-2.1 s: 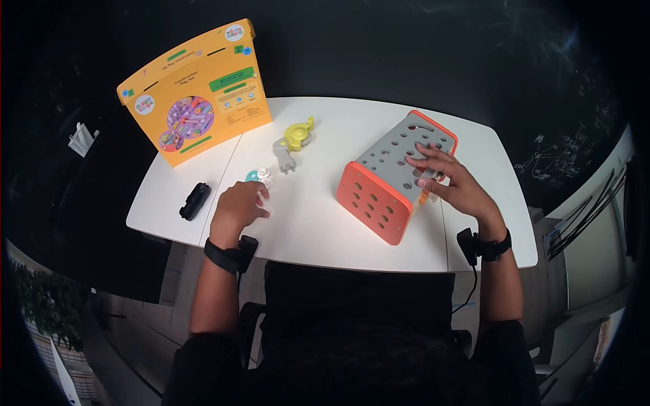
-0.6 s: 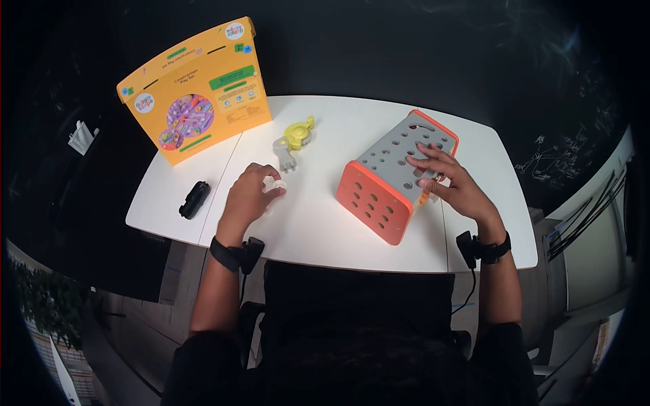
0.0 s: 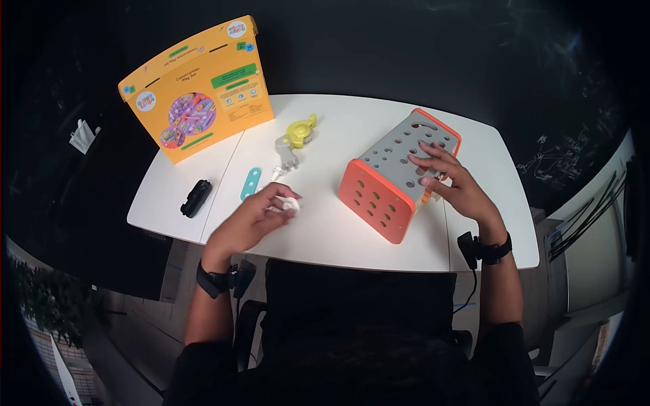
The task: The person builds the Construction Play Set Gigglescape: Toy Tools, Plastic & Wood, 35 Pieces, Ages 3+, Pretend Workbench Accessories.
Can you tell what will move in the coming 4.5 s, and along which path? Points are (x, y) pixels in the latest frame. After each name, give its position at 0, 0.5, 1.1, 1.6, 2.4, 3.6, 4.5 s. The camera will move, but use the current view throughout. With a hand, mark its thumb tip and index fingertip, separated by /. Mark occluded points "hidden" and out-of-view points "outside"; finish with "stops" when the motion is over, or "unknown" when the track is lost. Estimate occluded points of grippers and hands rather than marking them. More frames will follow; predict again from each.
wooden toy toolbox with orange ends: (400, 175) (400, 175) (401, 174) (401, 173) (400, 174) (370, 154) (368, 149)
white toy bolt: (289, 205) (345, 194) (352, 189) (357, 182) (356, 181) (361, 177) (359, 174)
left hand: (293, 213)/(293, 199) (336, 204)/(340, 189) (346, 195)/(347, 182) (350, 184)/(343, 166) (388, 227)/(347, 178) (316, 162)/(358, 174) (316, 173)/(331, 172)

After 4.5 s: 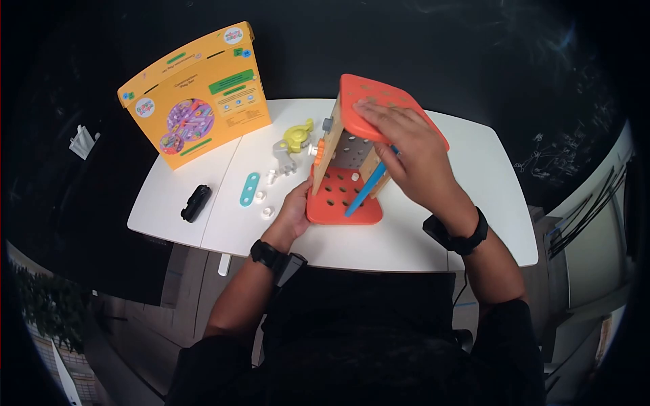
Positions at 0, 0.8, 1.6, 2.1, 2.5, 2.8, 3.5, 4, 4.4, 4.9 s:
wooden toy toolbox with orange ends: (364, 152) (357, 153) (348, 149) (348, 149) (351, 151) (353, 149) (370, 146) (373, 146) stops
white toy nut: (267, 212) (267, 212) (323, 228) (364, 239) (385, 179) (377, 174) (363, 166) stops
left hand: (313, 177)/(328, 175) (317, 183)/(312, 175) (309, 220)/(306, 195) (357, 241)/(357, 205) (326, 185)/(300, 148) (337, 181)/(319, 143) (342, 171)/(322, 132) (349, 173)/(325, 131) stops
right hand: (379, 136)/(366, 104) (351, 155)/(326, 130) (392, 190)/(395, 174) (369, 246)/(362, 233) (388, 184)/(387, 174) (370, 178)/(368, 170) (365, 165)/(363, 166) (371, 167)/(372, 162) (370, 167)/(370, 163) (370, 168)/(366, 164)

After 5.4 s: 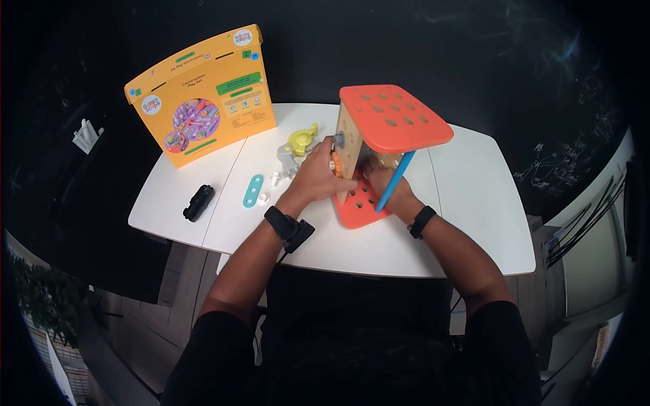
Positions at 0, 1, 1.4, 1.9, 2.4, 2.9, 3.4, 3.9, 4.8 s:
wooden toy toolbox with orange ends: (381, 153) (375, 144) (366, 147) (365, 158) (372, 168) (372, 179) stops
white toy bolt: (275, 180) (275, 180) (275, 180) (275, 180) (275, 180) (274, 174) (273, 168) (272, 162) (400, 181)
left hand: (352, 182)/(330, 137) (359, 172)/(331, 127) (352, 183)/(341, 130) (359, 191)/(361, 145) (371, 208)/(384, 167) (326, 185)/(329, 177) (282, 180)/(276, 170) (276, 170)/(269, 156) (389, 184)/(397, 150)
right hand: (376, 175)/(370, 168) (465, 129)/(447, 129) (426, 178)/(426, 147) (421, 184)/(426, 160) (423, 191)/(424, 164) (424, 188)/(423, 164) (431, 175)/(438, 155) (438, 172)/(447, 149) (408, 185)/(396, 169)

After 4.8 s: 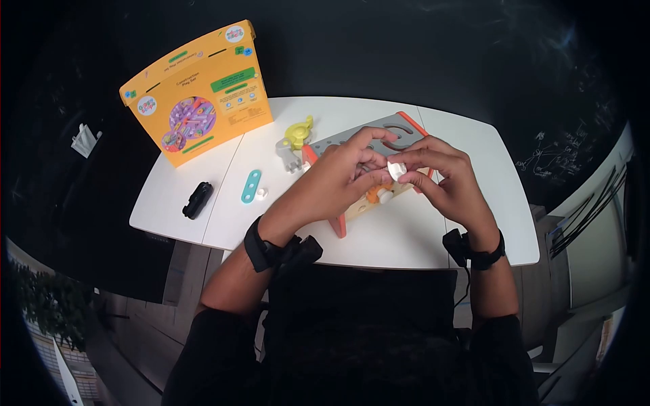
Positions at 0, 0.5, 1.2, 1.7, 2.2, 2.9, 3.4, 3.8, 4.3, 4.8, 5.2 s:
white toy bolt: (396, 171) (411, 146) (420, 137) stops
left hand: (384, 174)/(392, 139) (369, 184)/(367, 149) (366, 194)/(363, 153) unknown
right hand: (404, 174)/(391, 158) (423, 146)/(408, 134) (425, 132)/(415, 130) (407, 129)/(430, 138) (412, 121)/(419, 124) (411, 126)/(424, 127) (411, 133)/(428, 136) (414, 128)/(418, 130) (414, 131)/(427, 132) (414, 132)/(422, 134) (442, 140)/(441, 136)

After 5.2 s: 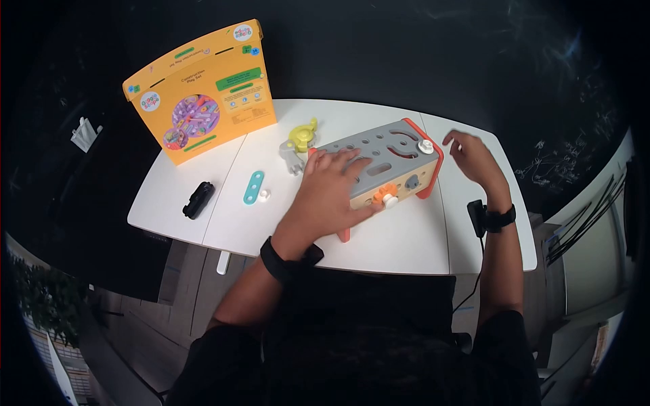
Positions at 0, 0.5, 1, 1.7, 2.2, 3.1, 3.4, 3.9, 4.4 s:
wooden toy toolbox with orange ends: (373, 174) (375, 174) (384, 152) (401, 187) (395, 184) (387, 157) (380, 155) (383, 167) (385, 171)
white toy bolt: hidden (312, 172) (340, 194) (392, 237) (391, 262) hidden hidden hidden hidden
white toy bolt: (426, 146) (425, 145) (380, 93) hidden hidden (363, 90) (392, 101) (428, 146) (431, 160)
left hand: (376, 203)/(372, 161) (386, 211)/(393, 159) (377, 188)/(364, 120) (371, 186)/(357, 146) (352, 174)/(367, 171) (366, 191)/(350, 122) (367, 195)/(376, 150) (373, 206)/(393, 184) (373, 209)/(396, 191)
right hand: (447, 148)/(445, 143) (424, 187)/(426, 179) (450, 146)/(452, 132) (408, 101)/(411, 82) (419, 105)/(420, 104) (455, 148)/(450, 132) (450, 166)/(445, 148) (444, 150)/(428, 139) (429, 160)/(440, 152)

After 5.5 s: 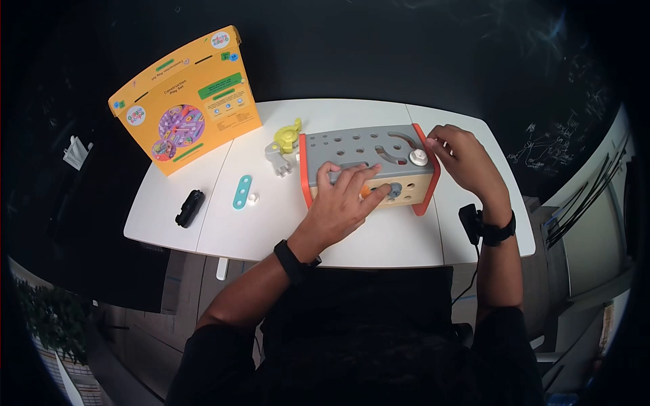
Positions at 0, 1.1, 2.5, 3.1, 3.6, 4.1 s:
wooden toy toolbox with orange ends: (369, 170) (382, 183) (372, 195) stops
white toy bolt: (298, 158) hidden (376, 263) stops
white toy nut: (253, 198) (253, 198) (253, 198) (255, 187) (257, 180) (372, 176)
left hand: (361, 204)/(383, 184) (345, 184)/(335, 164) (349, 183)/(351, 186) (262, 190)/(253, 178) (265, 183)/(262, 167) (365, 181)/(366, 142)
right hand: (430, 141)/(431, 140) (442, 126)/(447, 131) (415, 139)/(421, 142) (414, 137)/(424, 134) (427, 124)/(437, 118) (377, 188)/(365, 166)

